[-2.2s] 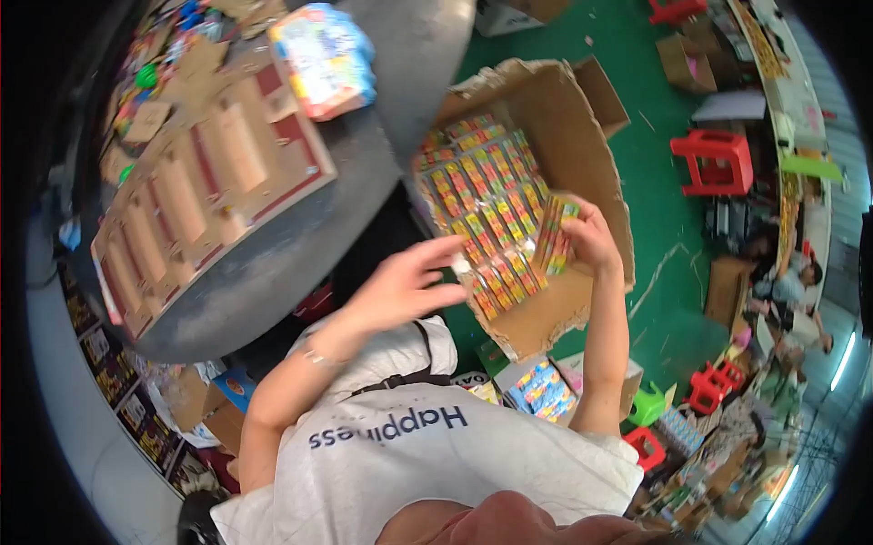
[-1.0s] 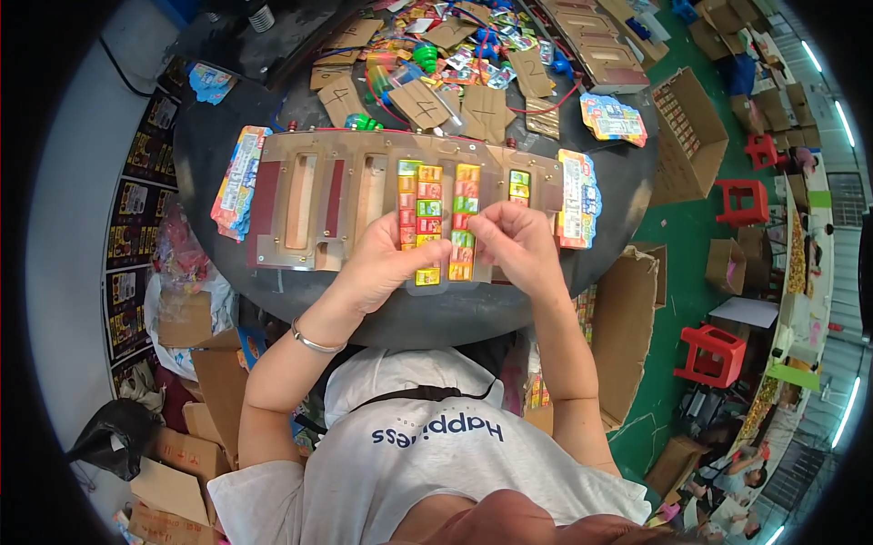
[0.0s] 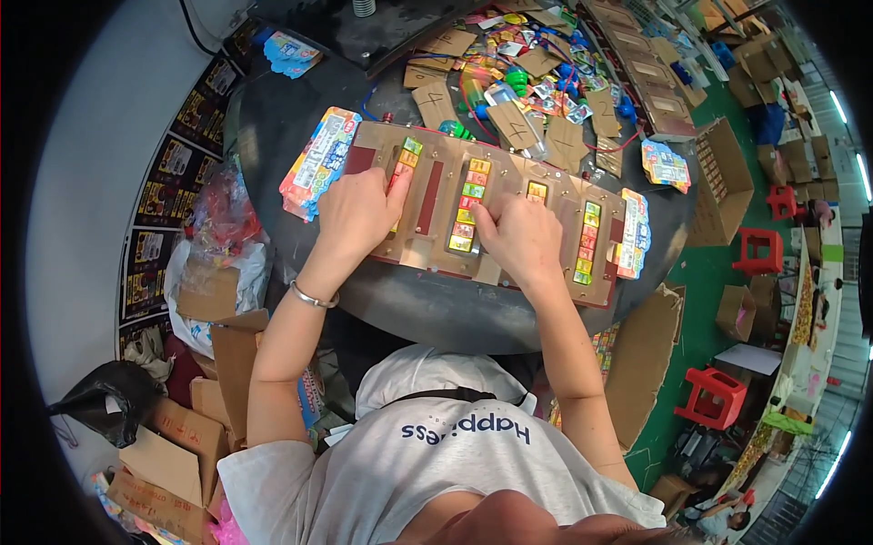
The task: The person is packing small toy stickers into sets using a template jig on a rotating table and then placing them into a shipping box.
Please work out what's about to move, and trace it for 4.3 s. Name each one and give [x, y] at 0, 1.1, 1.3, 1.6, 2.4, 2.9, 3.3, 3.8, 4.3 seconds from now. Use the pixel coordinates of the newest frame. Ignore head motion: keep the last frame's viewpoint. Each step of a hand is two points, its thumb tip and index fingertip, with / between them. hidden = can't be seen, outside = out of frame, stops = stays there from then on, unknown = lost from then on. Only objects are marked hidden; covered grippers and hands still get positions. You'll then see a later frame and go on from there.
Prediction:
colorful sticker blister strip: [401, 181] [383, 193] [383, 193] [383, 193] [383, 193] [383, 193] hidden hidden hidden
colorful printed backing card: hidden [636, 231] [674, 247] [592, 244] stops
colorful printed backing card: hidden [303, 158] [314, 132] [539, 220] stops
colorful printed backing card: hidden hidden [639, 230] [639, 230] [625, 232] [642, 235] [476, 210] stops
colorful printed backing card: hidden hidden [352, 154] [352, 154] [300, 162] [313, 150] [404, 198] stops
left hand: [404, 173]/[379, 191] [292, 147]/[278, 123] [324, 129]/[302, 89] [536, 228]/[532, 187] [287, 144]/[273, 133] [308, 152]/[298, 132] [410, 206]/[400, 161] [384, 204]/[357, 200] [374, 201]/[360, 214]
right hand: [483, 211]/[498, 219] [638, 241]/[657, 230] [683, 258]/[701, 238] [600, 248]/[609, 214] [627, 246]/[649, 221] [654, 247]/[669, 232] [498, 219]/[499, 186] [463, 258]/[490, 185] [517, 266]/[527, 227]

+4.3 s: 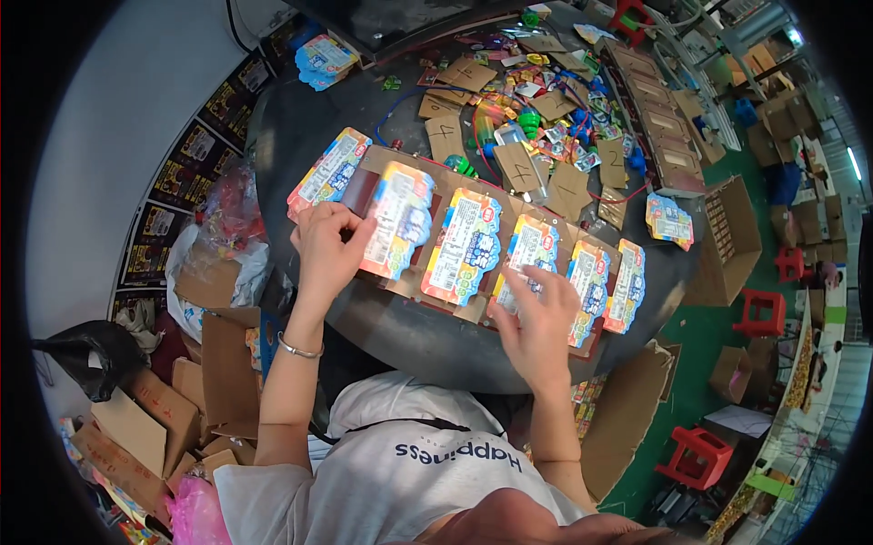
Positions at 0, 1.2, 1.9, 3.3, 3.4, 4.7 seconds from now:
round black rotating table with jigs: [498, 143] [498, 143] [522, 132] [532, 149] [538, 150] [514, 150]
colorful printed backing card: [587, 290] [587, 290] [562, 290] hidden hidden hidden
colorful printed backing card: [528, 267] [528, 267] [501, 260] hidden hidden hidden
colorful printed backing card: [462, 247] [462, 247] [445, 230] hidden hidden hidden
colorful printed backing card: [397, 221] [401, 210] [388, 204] hidden hidden hidden
left hand: [373, 224]/[358, 234] [387, 266]/[423, 192] [360, 328]/[371, 324] [370, 191]/[365, 160] [399, 208]/[398, 173] [514, 479]/[530, 460]
right hand: [501, 308]/[516, 270] [474, 292]/[497, 233] [672, 289]/[667, 287] [580, 373]/[583, 364] [579, 372]/[584, 363] [629, 458]/[626, 454]

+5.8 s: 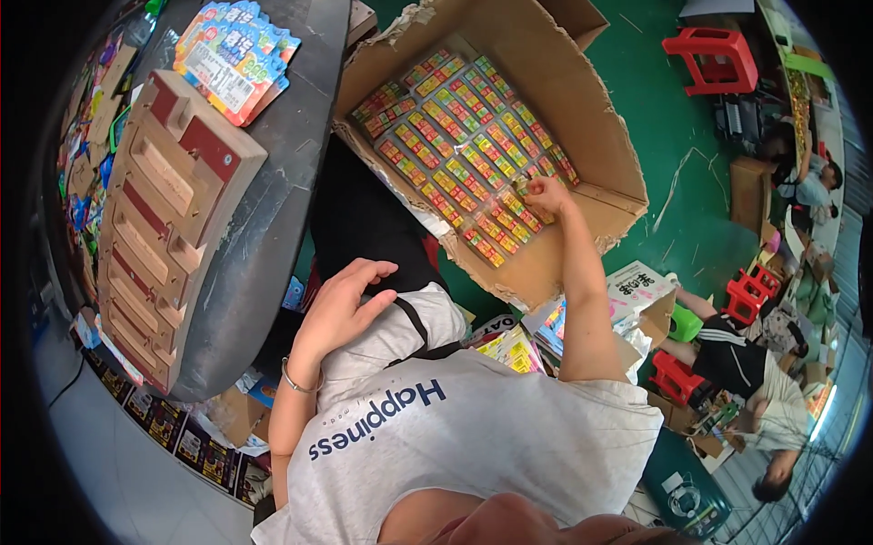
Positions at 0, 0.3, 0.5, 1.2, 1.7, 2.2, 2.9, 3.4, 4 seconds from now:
colorful sticker blister strip: [535, 198] [530, 168] [364, 256] [171, 163] [142, 190] stops
colorful sticker blister strip: hidden [530, 168] [355, 261] [122, 311] [126, 260] stops
colorful sticker blister strip: hidden [531, 167] [370, 251] [133, 308] [134, 310] [145, 307] [129, 305] stops
colorful sticker blister strip: hidden [531, 168] [364, 254] [126, 324] [128, 331] [139, 336] [135, 333] [131, 341] [131, 341]
colorful printed backing card: hidden hidden hidden hidden hidden hidden hidden [139, 335] [111, 381]
left hand: [394, 293]/[394, 267] [416, 279]/[408, 218] [387, 291]/[382, 213] [135, 325]/[127, 291] [127, 327]/[125, 294] [146, 338]/[135, 310] [131, 337]/[131, 344] [133, 337]/[127, 340] [102, 377]/[91, 370]
right hand: [531, 199]/[538, 192] [525, 166]/[517, 144] [362, 248]/[338, 191] [173, 150]/[193, 138] [127, 250]/[141, 247] [139, 288]/[151, 274] [133, 280]/[140, 259] [267, 50]/[275, 12] [258, 42]/[270, 15]

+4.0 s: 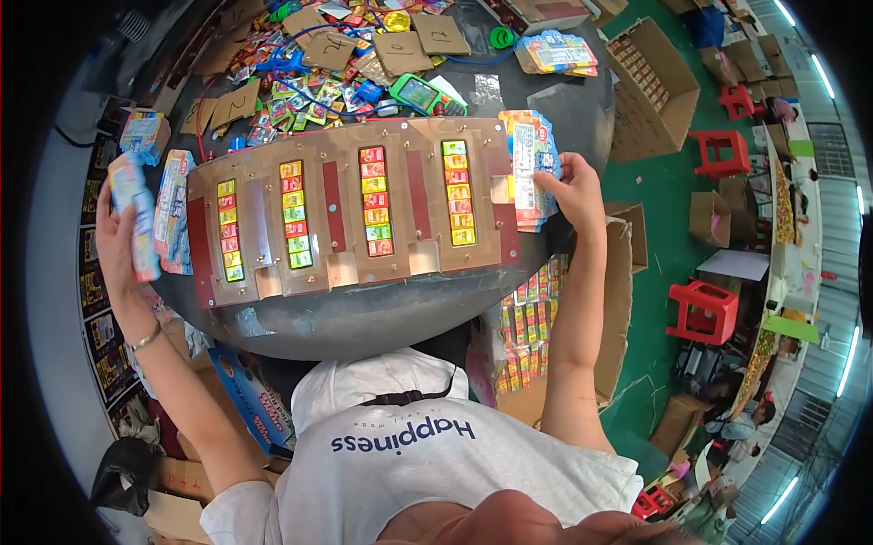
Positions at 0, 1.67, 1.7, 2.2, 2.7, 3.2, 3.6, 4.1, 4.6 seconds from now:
round black rotating table with jigs: [348, 89] [348, 89] [348, 89] [348, 89] [348, 89] [348, 89] [361, 89] [392, 73] [383, 58]
colorful printed backing card: [532, 169] [468, 192] [468, 192] [468, 192] [468, 192] [468, 192] [510, 201] [333, 231] hidden
colorful printed backing card: [134, 215] [388, 197] [388, 197] [388, 197] [388, 197] [388, 197] [441, 207] [266, 190] hidden
colorful printed backing card: hidden [532, 168] [534, 168] [569, 165] [307, 206] [299, 210] [361, 215] [212, 159] hidden
colorful printed backing card: [173, 208] [178, 205] [177, 203] [140, 205] [235, 226] [236, 227] [287, 229] [172, 136] hidden
left hand: [133, 201]/[122, 174] [173, 200]/[166, 193] [172, 201]/[165, 193] [152, 212]/[134, 171] [247, 259]/[229, 194] [247, 270]/[246, 211] [295, 392]/[299, 388] [280, 338]/[287, 314] [164, 267]/[181, 254]
right hand: [538, 176]/[552, 165] [536, 185]/[555, 155] [535, 185]/[554, 157] [573, 198]/[602, 159] [333, 234]/[323, 186] [331, 251]/[311, 195] [603, 153]/[593, 155] [530, 302]/[521, 281] [587, 258]/[580, 245]

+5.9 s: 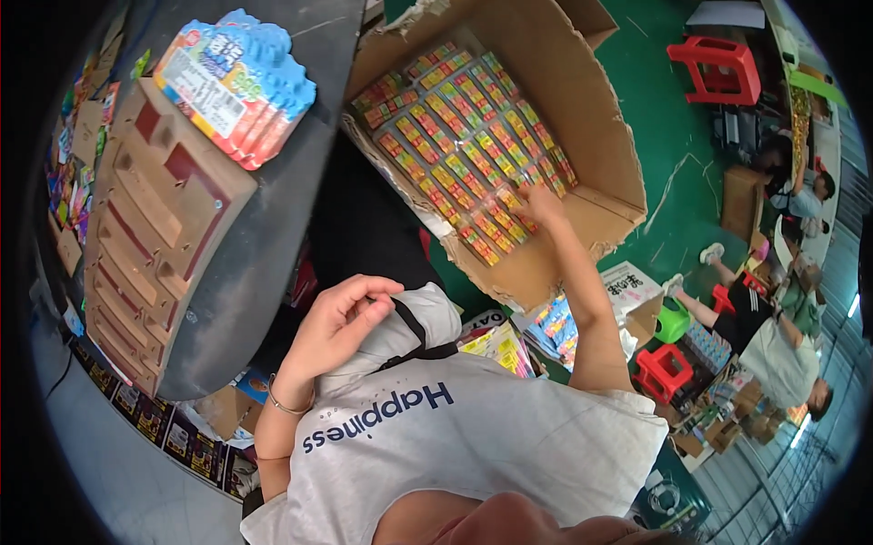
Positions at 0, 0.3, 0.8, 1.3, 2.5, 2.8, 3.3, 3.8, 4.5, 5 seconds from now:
colorful sticker blister strip: hidden [523, 205] [534, 189] [185, 283] [134, 208] [134, 208] [134, 208] [134, 208] [134, 208] hidden
colorful sticker blister strip: hidden hidden [534, 189] [168, 298] [136, 245] [123, 267] stops
colorful sticker blister strip: hidden hidden [534, 189] [168, 297] [122, 314] stops
colorful sticker blister strip: hidden hidden [534, 189] [163, 303] [116, 338] [113, 345] [113, 349] [120, 341] stops
colorful printed backing card: hidden hidden hidden hidden hidden hidden hidden [262, 49] [237, 65] [173, 162]
colorful printed backing card: hidden hidden hidden hidden hidden hidden hidden [104, 368] [115, 340] [114, 284]
left hand: [386, 306]/[398, 291] [372, 299]/[381, 285] [398, 288]/[397, 234] [200, 321]/[176, 267] [130, 340]/[117, 312] [119, 350]/[111, 320] [112, 345]/[113, 354] [124, 348]/[128, 352] [112, 346]/[100, 352] [113, 291]/[85, 273]
right hand: [514, 208]/[521, 194] [514, 215]/[521, 203] [527, 187]/[519, 164] [202, 282]/[210, 272] [137, 242]/[149, 222] [113, 314]/[130, 311] [125, 272]/[137, 248] [298, 14]/[322, 8] [252, 79]/[254, 14] [183, 149]/[164, 106]

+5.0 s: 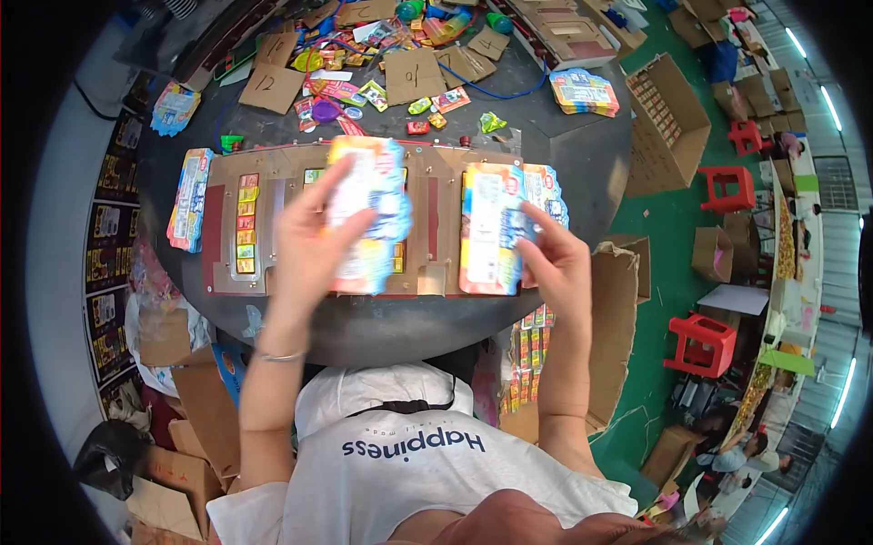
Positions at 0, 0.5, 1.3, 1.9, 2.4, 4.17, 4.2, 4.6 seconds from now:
round black rotating table with jigs: [385, 93] [385, 93] [385, 93] [385, 93] [385, 93] [390, 69] [394, 75] [438, 91]
colorful printed backing card: [492, 228] [479, 222] [475, 222] [475, 222] [475, 222] [440, 222] [439, 223] [287, 183]
colorful printed backing card: [368, 214] [398, 221] [397, 218] [397, 218] [397, 218] [364, 216] [366, 214] [267, 125]
colorful printed backing card: [543, 215] [543, 215] [536, 214] [539, 211] [545, 214] [295, 215] [294, 209] [263, 78]
colorful printed backing card: [190, 198] [190, 198] [189, 195] [146, 201] [148, 262] [230, 218] [233, 208] [260, 45]
left hand: [361, 216]/[339, 159] [397, 270]/[391, 190] [194, 193]/[184, 184] [148, 197]/[149, 182] [146, 257]/[131, 219] [276, 358]/[282, 351] [270, 344]/[275, 333] [370, 358]/[374, 334]
right hand: [524, 243]/[529, 205] [487, 269]/[501, 218] [534, 230]/[558, 204] [534, 228]/[568, 198] [551, 223]/[574, 196] [610, 189]/[595, 188] [608, 195]/[595, 193] [524, 329]/[521, 312]

